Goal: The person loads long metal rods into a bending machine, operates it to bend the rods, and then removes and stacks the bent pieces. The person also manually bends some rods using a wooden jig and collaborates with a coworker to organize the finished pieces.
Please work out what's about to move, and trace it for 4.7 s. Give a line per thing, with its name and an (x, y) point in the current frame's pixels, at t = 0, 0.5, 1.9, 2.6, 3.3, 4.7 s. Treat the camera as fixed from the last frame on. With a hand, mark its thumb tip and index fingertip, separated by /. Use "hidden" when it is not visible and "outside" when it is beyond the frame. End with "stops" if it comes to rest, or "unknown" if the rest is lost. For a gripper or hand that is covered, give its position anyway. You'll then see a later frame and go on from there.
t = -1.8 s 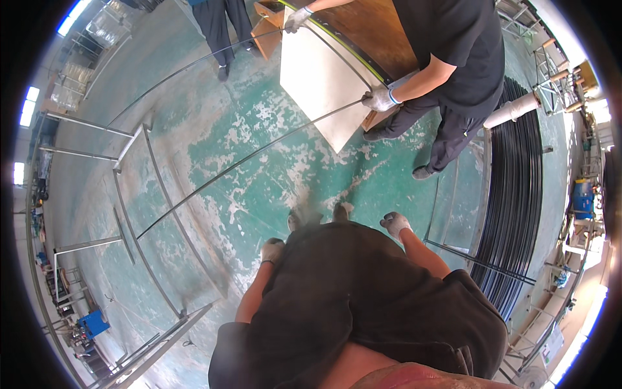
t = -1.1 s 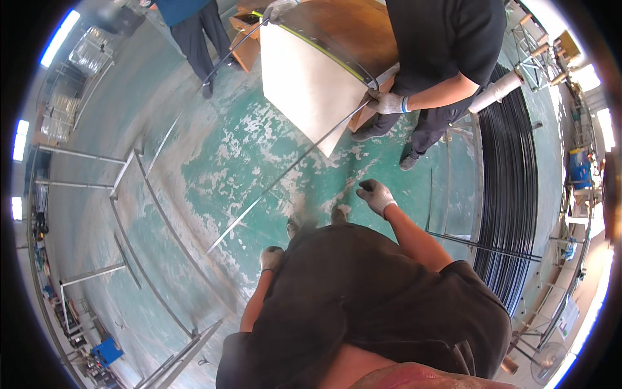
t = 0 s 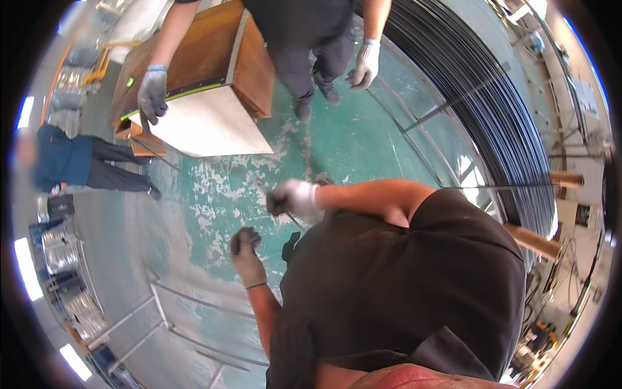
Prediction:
U-shaped bent black metal rod: (206, 190) (216, 269) (272, 361) (279, 381) (275, 375) (170, 305)
left hand: (243, 234)/(248, 228) (224, 294)/(236, 270) (294, 345)/(288, 339) (287, 357)/(282, 355) (287, 349)/(283, 344) (186, 282)/(182, 279)
right hand: (277, 212)/(273, 210) (306, 294)/(301, 294) (396, 236)/(394, 219) (403, 246)/(406, 239) (403, 237)/(405, 230) (344, 188)/(347, 184)

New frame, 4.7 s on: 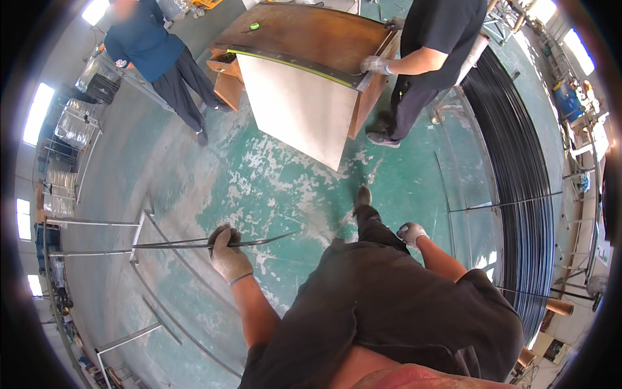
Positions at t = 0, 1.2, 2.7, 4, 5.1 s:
U-shaped bent black metal rod: (192, 246) (183, 141) (188, 135) (189, 131) (190, 128)
left hand: (225, 234)/(222, 229) (215, 149)/(213, 144) (216, 139)/(214, 136) (219, 136)/(218, 133) (221, 132)/(221, 130)
right hand: (399, 234)/(401, 232) (384, 163)/(386, 166) (378, 157)/(379, 160) (378, 159)/(379, 162) (380, 161)/(381, 163)

